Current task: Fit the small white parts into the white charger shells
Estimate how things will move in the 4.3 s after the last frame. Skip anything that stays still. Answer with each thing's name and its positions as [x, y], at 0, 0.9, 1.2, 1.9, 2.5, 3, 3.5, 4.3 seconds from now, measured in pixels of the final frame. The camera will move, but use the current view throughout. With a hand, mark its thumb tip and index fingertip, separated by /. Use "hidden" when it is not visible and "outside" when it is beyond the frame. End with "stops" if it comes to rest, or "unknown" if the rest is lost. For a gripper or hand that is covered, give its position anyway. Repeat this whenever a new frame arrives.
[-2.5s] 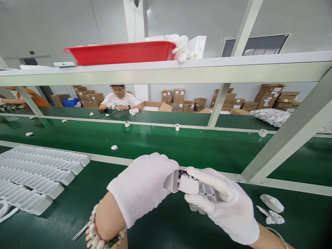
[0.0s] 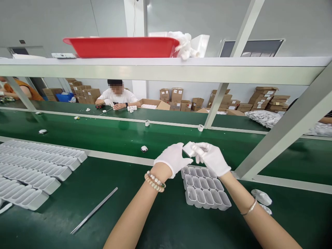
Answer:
white charger shell: [190, 149] [194, 160] stops
white charger shell: hidden hidden [150, 133] [160, 148] [172, 155] [172, 156] [173, 157] [175, 160]
small white part with circuit board: [144, 149] [152, 152] [154, 154] [174, 149] [193, 155] hidden hidden [192, 159]
left hand: [190, 163]/[185, 154] [170, 155]/[168, 154] [153, 140]/[153, 130] [158, 155]/[167, 145] [178, 164]/[184, 146] [177, 163]/[184, 147] [177, 164]/[184, 149] [180, 170]/[188, 153]

